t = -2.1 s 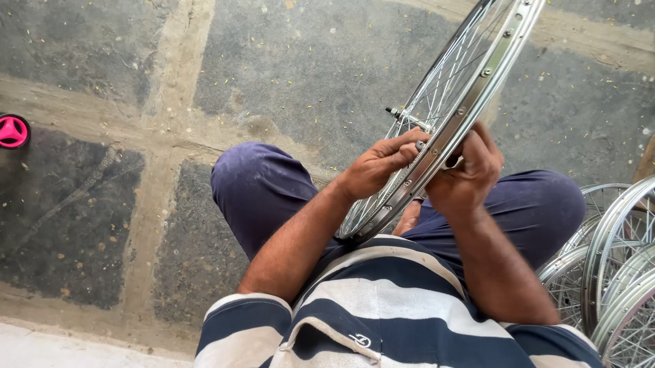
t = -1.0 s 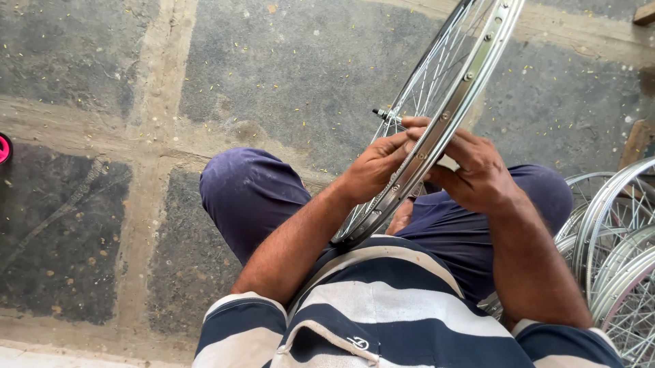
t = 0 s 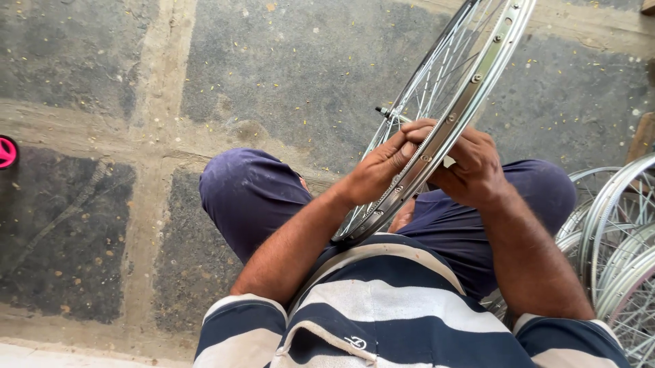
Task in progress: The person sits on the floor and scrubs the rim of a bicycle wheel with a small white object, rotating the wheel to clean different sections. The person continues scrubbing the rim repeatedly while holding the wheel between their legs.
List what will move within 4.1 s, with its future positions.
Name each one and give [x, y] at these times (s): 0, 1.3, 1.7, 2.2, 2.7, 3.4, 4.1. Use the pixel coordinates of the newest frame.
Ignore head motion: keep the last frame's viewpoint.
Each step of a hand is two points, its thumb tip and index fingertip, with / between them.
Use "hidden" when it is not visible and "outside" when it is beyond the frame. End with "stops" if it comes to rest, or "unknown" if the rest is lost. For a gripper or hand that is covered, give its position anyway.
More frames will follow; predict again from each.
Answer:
silver spoked bicycle wheel: [432, 121] [425, 107] [416, 109] [421, 111] [422, 114] [416, 113] [422, 117]
small round metal spoke wrench: [444, 159] [435, 129] [430, 137] [425, 148] hidden hidden hidden
left hand: [406, 146]/[429, 126] [422, 161]/[426, 59] [388, 197]/[384, 123] [393, 199]/[391, 124] [395, 199]/[377, 124] [395, 199]/[374, 124] [395, 196]/[378, 126]
right hand: [409, 167]/[411, 134] [447, 140]/[447, 126] [428, 122]/[412, 105] [390, 130]/[418, 136] [387, 126]/[394, 111] [429, 148]/[421, 132] [381, 138]/[379, 117]

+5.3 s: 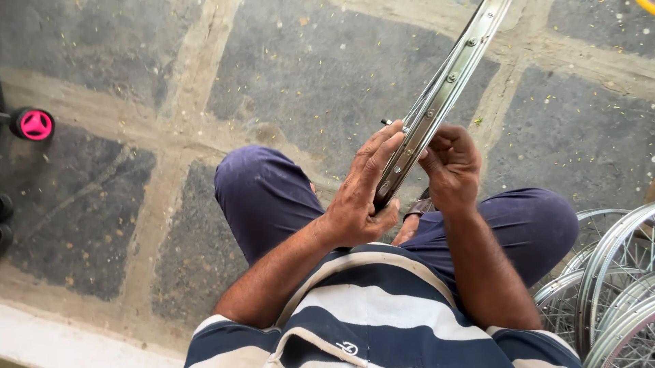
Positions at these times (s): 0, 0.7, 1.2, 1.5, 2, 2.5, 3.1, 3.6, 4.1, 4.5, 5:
left hand: [393, 203]/[399, 134] [397, 205]/[390, 136] [395, 205]/[385, 133] [395, 207]/[382, 134] [396, 205]/[383, 132] [398, 204]/[385, 132] [396, 207]/[384, 134] [397, 206]/[383, 134] [397, 208]/[384, 135] stops
right hand: [424, 154]/[428, 137] [396, 142]/[420, 150] [434, 159]/[418, 142] [410, 172]/[406, 136] [429, 154]/[412, 140] [416, 175]/[404, 129] [407, 157]/[416, 147] [422, 161]/[413, 129] [402, 158]/[413, 136] [432, 174]/[425, 159] [406, 163]/[420, 131]

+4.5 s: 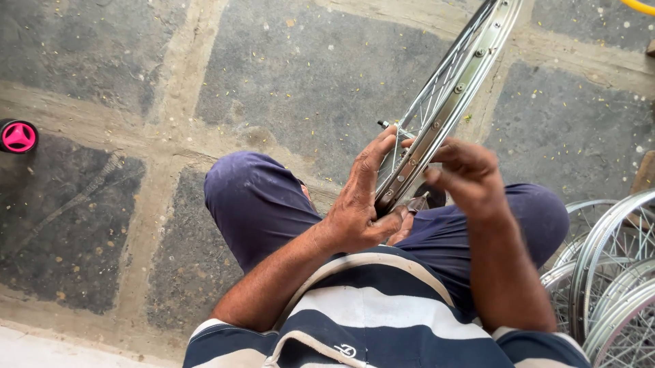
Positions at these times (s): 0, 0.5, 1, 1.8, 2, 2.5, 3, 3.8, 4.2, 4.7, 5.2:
small round metal spoke wrench: hidden hidden hidden hidden hidden hidden [420, 162] [426, 165] [430, 166] [423, 143] [426, 152]
left hand: [396, 212]/[387, 139] [400, 209]/[387, 136] [399, 207]/[388, 136] [401, 206]/[393, 140] [403, 208]/[387, 139] [399, 208]/[384, 137] [412, 197]/[391, 114] [409, 208]/[396, 136] [410, 203]/[393, 133] [402, 196]/[390, 130] [404, 200]/[396, 134]
right hand: [431, 177]/[423, 161] [405, 166]/[418, 133] [399, 163]/[412, 144] [391, 143]/[402, 127] [427, 179]/[407, 147] [407, 177]/[407, 147] [419, 174]/[418, 161] [440, 158]/[421, 138] [411, 160]/[429, 161] [409, 159]/[428, 142] [421, 146]/[404, 128]

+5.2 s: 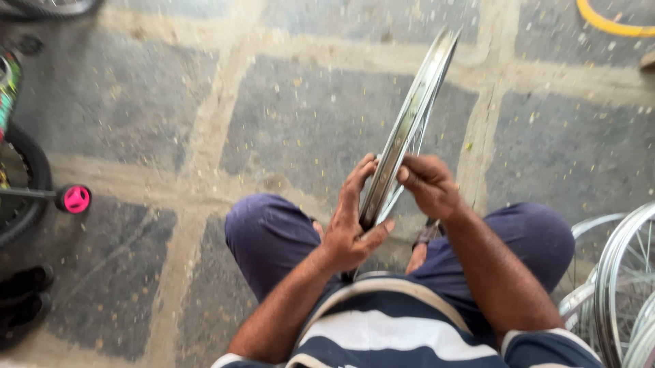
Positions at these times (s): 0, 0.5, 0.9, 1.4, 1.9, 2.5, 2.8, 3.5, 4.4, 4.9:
left hand: [387, 223]/[369, 165] [397, 224]/[365, 161] [403, 228]/[367, 165] [401, 229]/[365, 163] [396, 228]/[363, 165] [392, 226]/[360, 163] stops
right hand: [396, 173]/[379, 160] [382, 179]/[398, 174] [412, 187]/[388, 171] [384, 175]/[383, 158] [384, 182]/[385, 161] [399, 177]/[385, 160] [379, 187]/[383, 163] [395, 174]/[388, 164] [394, 175]/[386, 166] [402, 162]/[381, 156]

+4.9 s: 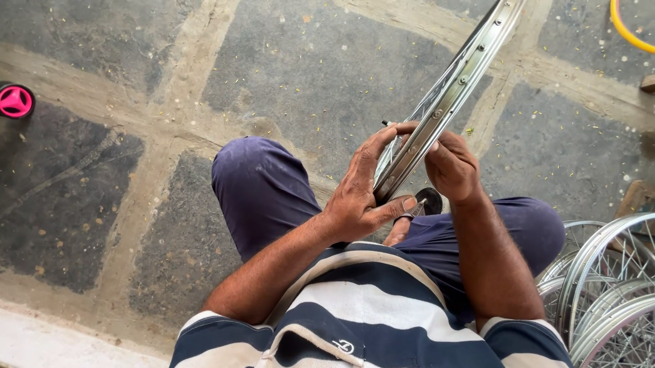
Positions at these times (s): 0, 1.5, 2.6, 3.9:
silver spoked bicycle wheel: [426, 129] [429, 132] [434, 137] [439, 134]
left hand: [412, 204]/[389, 132] [403, 205]/[397, 140] [410, 215]/[398, 144] [415, 215]/[393, 141]
right hand: [433, 138]/[407, 126] [434, 154]/[416, 137] [401, 154]/[423, 142] [429, 166]/[417, 144]

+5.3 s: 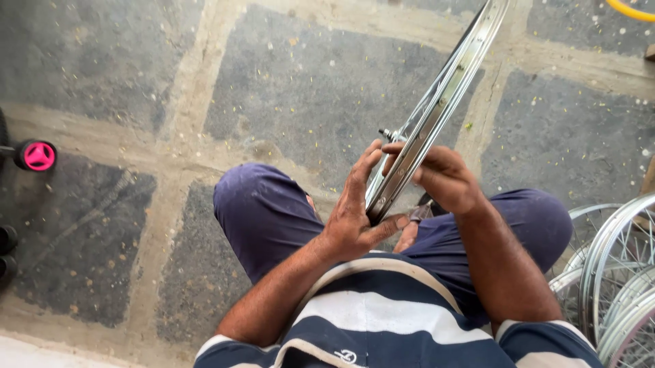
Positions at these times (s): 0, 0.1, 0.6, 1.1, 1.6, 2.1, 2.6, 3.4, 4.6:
silver spoked bicycle wheel: [418, 138] [420, 140] [411, 136] [416, 127] [413, 144] [432, 159] [426, 158] [444, 162] [436, 159]
small round metal spoke wrench: hidden hidden hidden [409, 119] [422, 141] [460, 167] [453, 176] [467, 184] [448, 186]
left hand: [405, 223]/[375, 153] [404, 225]/[374, 154] [437, 152]/[413, 75] [403, 175]/[392, 95] [404, 173]/[402, 110] [436, 139]/[457, 148] [417, 136]/[440, 139] [424, 170]/[453, 158] [424, 159]/[444, 176]
right hand: [414, 173]/[394, 150] [403, 193]/[395, 156] [412, 152]/[399, 138] [402, 137]/[413, 120] [412, 144]/[412, 112] [444, 186]/[454, 137] [426, 165]/[448, 176] [430, 174]/[455, 161] [435, 195]/[431, 154]

